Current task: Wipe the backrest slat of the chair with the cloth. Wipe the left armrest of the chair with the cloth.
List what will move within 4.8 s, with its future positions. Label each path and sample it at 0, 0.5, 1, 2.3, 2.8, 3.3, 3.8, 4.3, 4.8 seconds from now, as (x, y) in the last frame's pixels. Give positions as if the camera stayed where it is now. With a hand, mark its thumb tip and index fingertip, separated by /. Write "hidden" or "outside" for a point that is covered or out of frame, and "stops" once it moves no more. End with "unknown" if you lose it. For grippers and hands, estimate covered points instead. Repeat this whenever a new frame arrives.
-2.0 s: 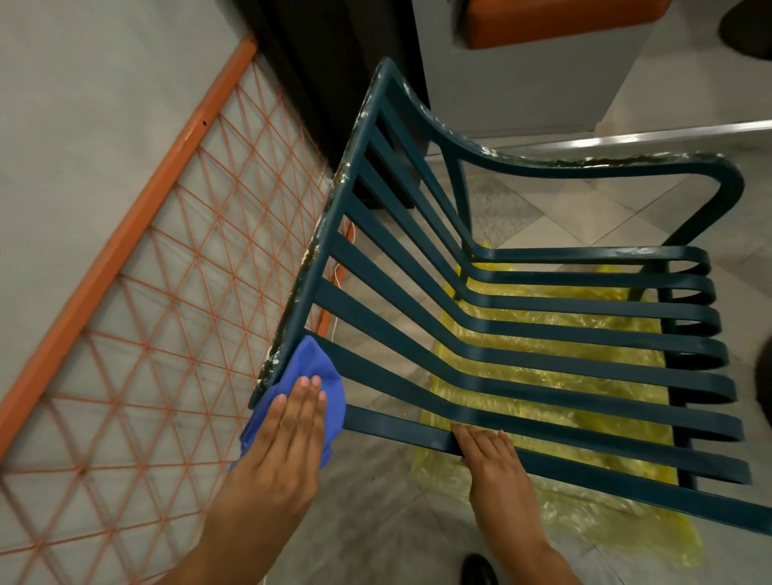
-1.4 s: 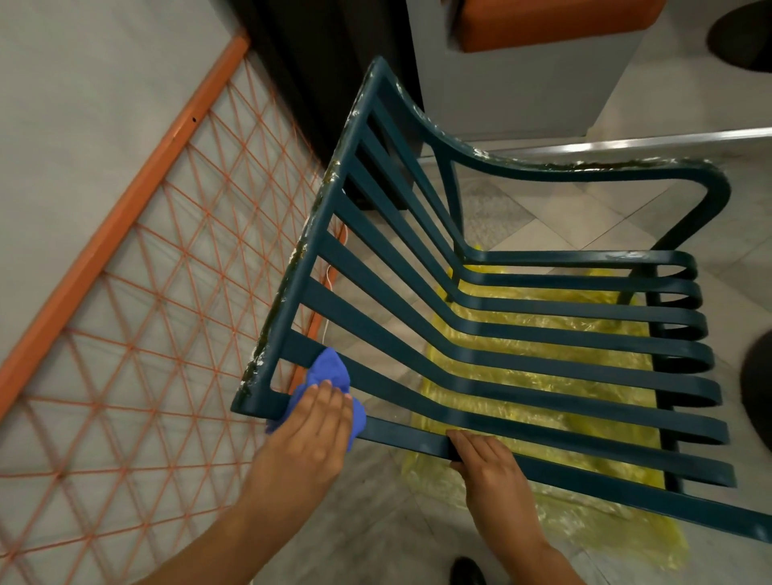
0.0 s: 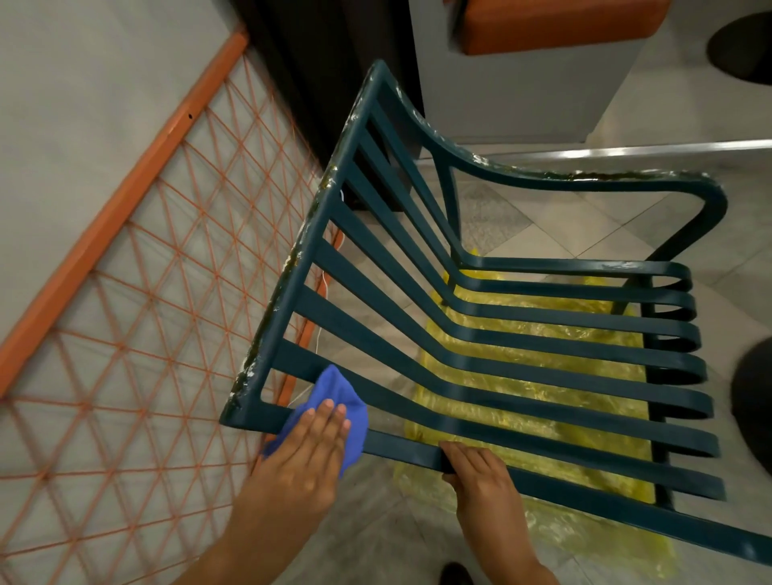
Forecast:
blue cloth: (327, 417) (312, 415) (396, 433) (372, 428) (342, 421) (402, 436) (395, 466) (233, 364) (244, 372)
left hand: (318, 443)/(334, 402) (310, 441)/(316, 405) (371, 481)/(390, 441) (353, 444)/(371, 407) (334, 440)/(343, 423) (394, 520)/(407, 462) (385, 482)/(344, 433) (240, 413)/(223, 395) (280, 417)/(257, 398)
right hand: (445, 502)/(440, 456) (443, 500)/(438, 454) (439, 508)/(439, 462) (438, 519)/(438, 466) (441, 521)/(439, 470) (411, 491)/(416, 410) (414, 435)/(424, 443) (222, 378)/(222, 375) (252, 397)/(230, 368)

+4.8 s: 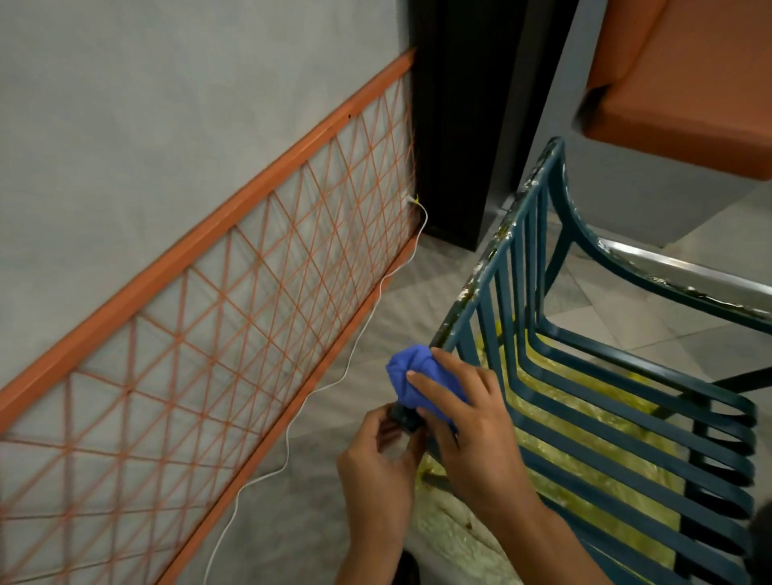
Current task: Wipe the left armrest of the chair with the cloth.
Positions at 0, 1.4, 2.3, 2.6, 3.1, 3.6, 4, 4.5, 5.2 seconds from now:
blue cloth: (422, 380) (420, 374) (419, 374) (435, 353) (436, 363) (439, 342) (432, 360) (437, 336) (449, 331)
left hand: (428, 427)/(411, 403) (420, 407)/(399, 388) (415, 408)/(407, 384) (421, 416)/(412, 391) (424, 425)/(420, 391) (436, 435)/(431, 402) (438, 438)/(435, 400) (431, 439)/(433, 397) (423, 434)/(438, 417)
right hand: (425, 404)/(409, 371) (423, 430)/(402, 384) (419, 428)/(404, 382) (435, 391)/(420, 354) (433, 414)/(417, 366) (439, 396)/(424, 349) (435, 421)/(415, 366) (442, 388)/(426, 342) (458, 375)/(434, 330)

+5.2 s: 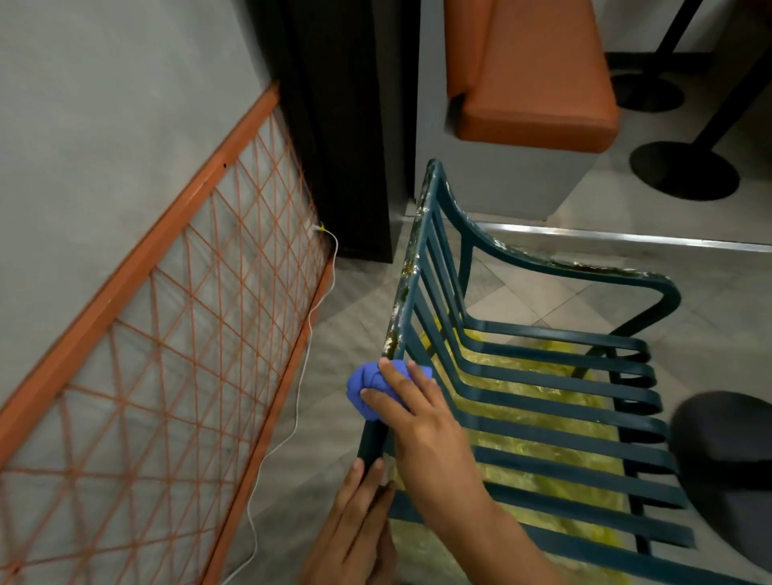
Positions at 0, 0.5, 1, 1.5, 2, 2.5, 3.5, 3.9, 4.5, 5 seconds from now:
blue cloth: (384, 388) (377, 396) (379, 400) (415, 369) (393, 368) (393, 343) (396, 338) (390, 362) (391, 353) (392, 332)
left hand: (386, 514)/(397, 482) (393, 517)/(390, 486) (385, 499)/(384, 485) (394, 444)/(384, 395) (407, 443)/(394, 405) (399, 423)/(395, 408) (403, 420)/(396, 411) (402, 426)/(399, 414) (397, 437)/(392, 402) (399, 442)/(391, 406)
right hand: (405, 432)/(369, 393) (396, 461)/(363, 405) (391, 474)/(362, 415) (426, 391)/(409, 338) (409, 433)/(378, 364) (418, 401)/(383, 353) (403, 401)/(380, 351) (390, 416)/(372, 373) (402, 407)/(378, 362) (398, 382)/(382, 333)

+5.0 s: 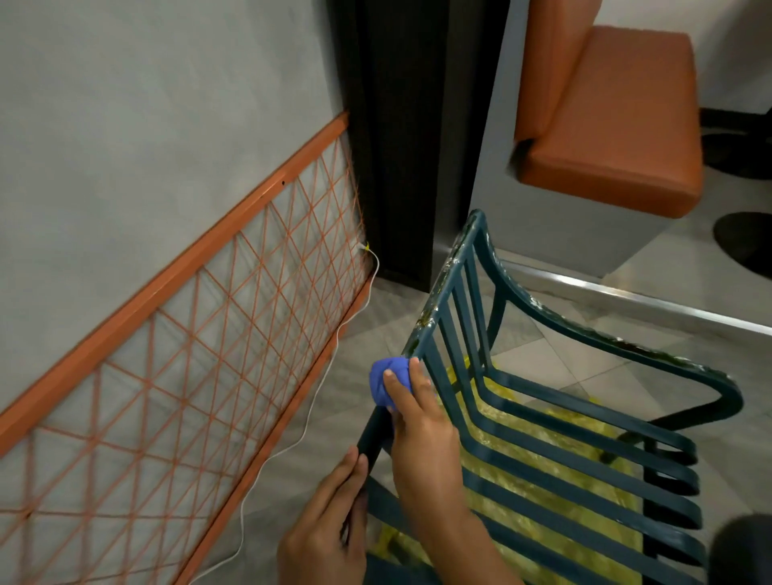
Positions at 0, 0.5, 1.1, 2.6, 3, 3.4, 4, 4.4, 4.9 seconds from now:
blue cloth: (394, 381) (394, 394) (400, 381) (412, 357) (412, 351) (408, 358) (410, 340) (409, 360) (425, 348)
left hand: (373, 503)/(373, 462) (370, 514)/(371, 469) (375, 493)/(370, 467) (381, 425)/(405, 407) (387, 434)/(402, 402) (389, 435)/(393, 397) (397, 369)/(400, 334) (417, 389)/(406, 353) (426, 362)/(430, 322)
right hand: (391, 434)/(384, 381) (383, 466)/(377, 399) (392, 461)/(380, 393) (428, 417)/(395, 369) (422, 411)/(393, 365) (409, 387)/(378, 335) (439, 380)/(439, 347) (360, 473)/(375, 403) (376, 432)/(375, 383)

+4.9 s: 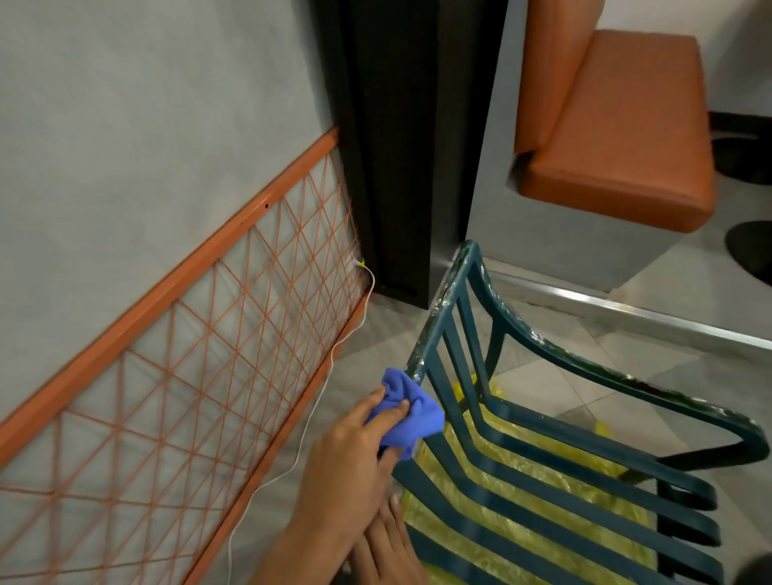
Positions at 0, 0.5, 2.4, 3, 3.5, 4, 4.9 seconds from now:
blue cloth: (407, 414) (409, 396) (410, 395) (414, 390) (407, 399) (412, 380) (421, 381)
left hand: (407, 431)/(412, 383) (410, 414)/(415, 375) (415, 412)/(411, 363) (410, 419)/(417, 364) (405, 411)/(413, 364) (405, 399)/(410, 365) (408, 447)/(425, 385)
right hand: (346, 523)/(345, 462) (317, 562)/(346, 472) (365, 503)/(364, 477) (380, 489)/(367, 467) (388, 443)/(423, 383) (394, 438)/(419, 387) (378, 461)/(416, 399)

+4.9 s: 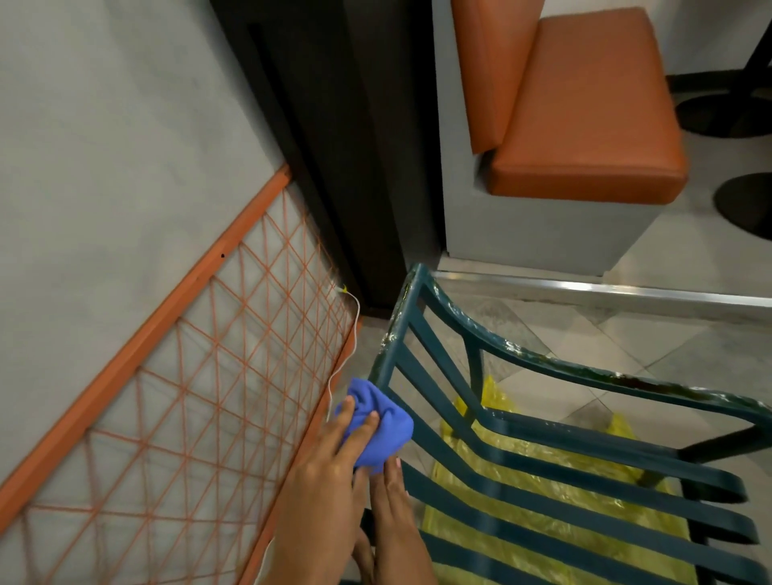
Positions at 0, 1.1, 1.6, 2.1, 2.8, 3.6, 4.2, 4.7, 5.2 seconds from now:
blue cloth: (376, 425) (384, 386) (385, 401) (390, 378) (385, 378) (387, 349) (390, 340) (386, 346) (385, 356)
left hand: (370, 502)/(380, 430) (384, 413)/(382, 361) (392, 483)/(394, 398) (393, 439)/(403, 373) (383, 396)/(361, 324) (382, 509)/(381, 431) (371, 513)/(374, 418) (370, 475)/(378, 417) (372, 507)/(377, 429)
right hand: (330, 529)/(372, 447) (339, 525)/(402, 448) (344, 512)/(374, 451) (356, 521)/(394, 444) (393, 423)/(381, 374) (382, 364)/(361, 330) (399, 362)/(382, 318) (399, 370)/(372, 328) (393, 379)/(364, 335)

